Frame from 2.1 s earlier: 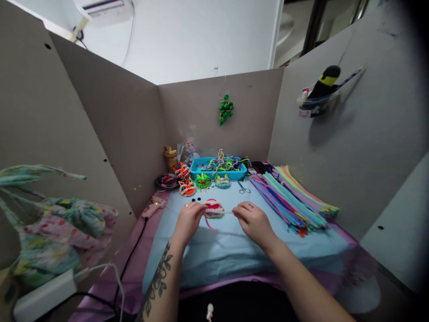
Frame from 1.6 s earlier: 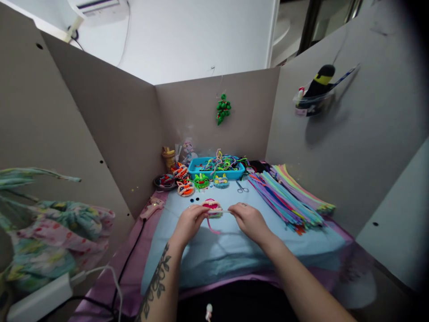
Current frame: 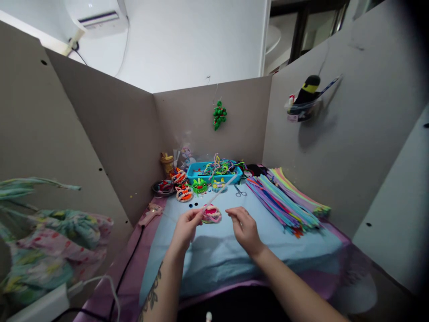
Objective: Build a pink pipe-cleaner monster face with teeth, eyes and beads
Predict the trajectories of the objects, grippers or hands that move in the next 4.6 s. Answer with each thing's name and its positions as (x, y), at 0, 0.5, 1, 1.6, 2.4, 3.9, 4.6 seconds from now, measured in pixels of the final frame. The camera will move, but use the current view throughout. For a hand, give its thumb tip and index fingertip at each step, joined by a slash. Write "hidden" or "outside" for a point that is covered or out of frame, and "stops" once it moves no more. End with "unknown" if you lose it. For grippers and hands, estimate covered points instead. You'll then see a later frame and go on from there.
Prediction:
coiled pink pipe cleaner: (198, 215) (206, 224) (211, 233) (217, 234) (218, 224) (218, 235) (223, 242)
translucent white rod: (216, 197) (226, 208) (219, 207) (221, 206) (223, 206) (225, 205) (222, 208)
left hand: (204, 212)/(207, 215) (213, 217)/(215, 220) (217, 218)/(217, 222) (221, 220)/(222, 227) (224, 222)/(222, 224) (226, 224)/(223, 225) (226, 223)/(226, 227)
right hand: (232, 216)/(224, 214) (217, 221)/(216, 219) (219, 216)/(222, 219) (220, 216)/(223, 219) (220, 216)/(220, 216) (222, 213)/(224, 216) (222, 212)/(224, 218)

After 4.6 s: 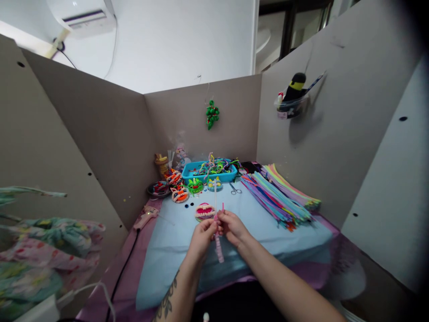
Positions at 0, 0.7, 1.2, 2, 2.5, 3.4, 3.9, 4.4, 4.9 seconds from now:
coiled pink pipe cleaner: (218, 241) (215, 239) (214, 241) (212, 246) (214, 233) (217, 245) (213, 244) (211, 248) (211, 242)
right hand: (217, 212)/(219, 218) (215, 214)/(215, 218) (215, 212)/(220, 217) (215, 216)/(213, 220) (215, 213)/(218, 219) (215, 215)/(219, 220) (216, 217)/(219, 219) (217, 222)/(215, 219) (215, 217)/(216, 220)

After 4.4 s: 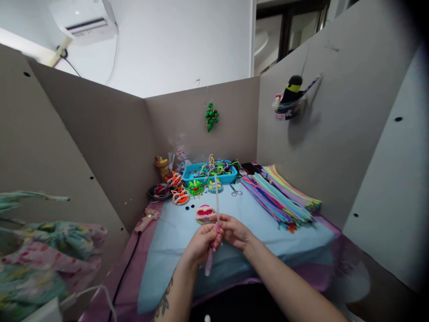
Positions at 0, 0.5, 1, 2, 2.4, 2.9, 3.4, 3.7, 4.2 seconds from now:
coiled pink pipe cleaner: (212, 250) (211, 244) (213, 245) (213, 246) (214, 246) (210, 245) (197, 246) (201, 231) (201, 216)
translucent white rod: (218, 209) (216, 208) (217, 207) (218, 207) (219, 208) (223, 204) (245, 194) (244, 203) (246, 205)
left hand: (222, 228)/(222, 235) (221, 225)/(217, 227) (220, 224)/(218, 227) (221, 225)/(218, 228) (220, 224)/(219, 230) (221, 224)/(220, 225) (207, 219)/(210, 222) (191, 211)/(191, 207) (191, 214)/(188, 210)
right hand: (217, 224)/(215, 221) (215, 219)/(216, 222) (216, 217)/(219, 221) (217, 217)/(216, 219) (217, 221)/(216, 222) (218, 215)/(215, 217) (237, 193)/(237, 200) (236, 199)/(240, 201) (209, 220)/(210, 218)

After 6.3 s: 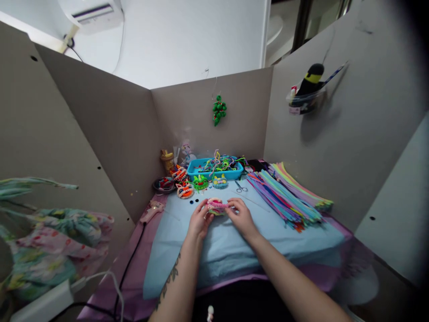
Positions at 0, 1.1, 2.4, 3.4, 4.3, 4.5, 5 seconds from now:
pink pipe-cleaner monster face: (215, 209) (210, 208) (209, 205) (206, 208) (210, 204) stops
coiled pink pipe cleaner: (217, 206) (217, 209) (208, 219) (210, 220) (216, 209) (214, 213) (213, 213)
left hand: (210, 205)/(207, 200) (210, 209)/(210, 205) (203, 208)/(199, 207) (196, 210)/(195, 207) (209, 212)/(205, 210) stops
right hand: (226, 208)/(224, 208) (228, 216)/(228, 219) (214, 229)/(209, 229) (224, 217)/(226, 215) (222, 214)/(223, 219) (219, 217)/(220, 222) (219, 216)/(218, 222)

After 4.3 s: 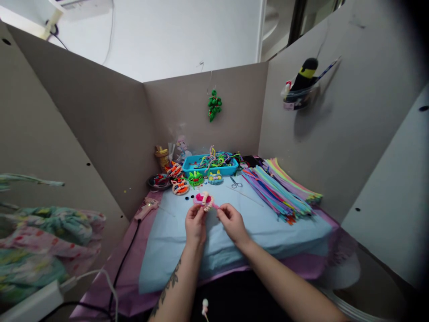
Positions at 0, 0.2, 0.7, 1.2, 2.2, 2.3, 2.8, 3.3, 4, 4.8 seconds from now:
pink pipe-cleaner monster face: (204, 199) (205, 201) (204, 201) (207, 202) (211, 205) (211, 205) (212, 204) (211, 204) (212, 205) (204, 202)
coiled pink pipe cleaner: (210, 205) (209, 209) (208, 209) (205, 206) (206, 207) (205, 206) (205, 206) (205, 204) (207, 205) (205, 216)
left hand: (204, 208)/(200, 206) (204, 209)/(199, 205) (206, 209)/(202, 206) (212, 210)/(212, 210) (210, 209)/(208, 202) (211, 209)/(208, 202) (215, 211)/(211, 204) (213, 212)/(211, 204) (217, 213)/(215, 206) (197, 207)/(194, 201)
right hand: (217, 210)/(218, 215) (214, 213)/(215, 217) (214, 212)/(213, 218) (218, 212)/(215, 216) (219, 213)/(214, 212) (219, 212)/(215, 211) (219, 213)/(214, 211) (217, 213)/(215, 212) (221, 210)/(220, 211) (212, 226)/(211, 224)

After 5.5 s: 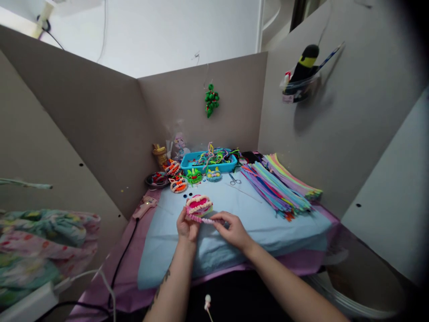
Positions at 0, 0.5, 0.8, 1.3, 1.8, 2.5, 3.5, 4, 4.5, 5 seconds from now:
pink pipe-cleaner monster face: (199, 205) (198, 207) (199, 208) (201, 211) (205, 210) (211, 202) stops
coiled pink pipe cleaner: (200, 220) (200, 220) (201, 220) (203, 223) (205, 222) (210, 210) (211, 212) stops
left hand: (186, 206)/(190, 200) (185, 206)/(189, 198) (185, 207)/(190, 199) (188, 211)/(194, 200) (191, 207)/(197, 198) (211, 212)/(203, 200) (212, 213)/(203, 200) (211, 213)/(201, 201) (213, 215)/(198, 199) (200, 208)/(195, 203)
right hand: (214, 223)/(210, 221) (218, 216)/(216, 215) (220, 215)/(219, 214) (216, 210)/(218, 207) (217, 209)/(216, 202) (222, 204)/(224, 197) stops

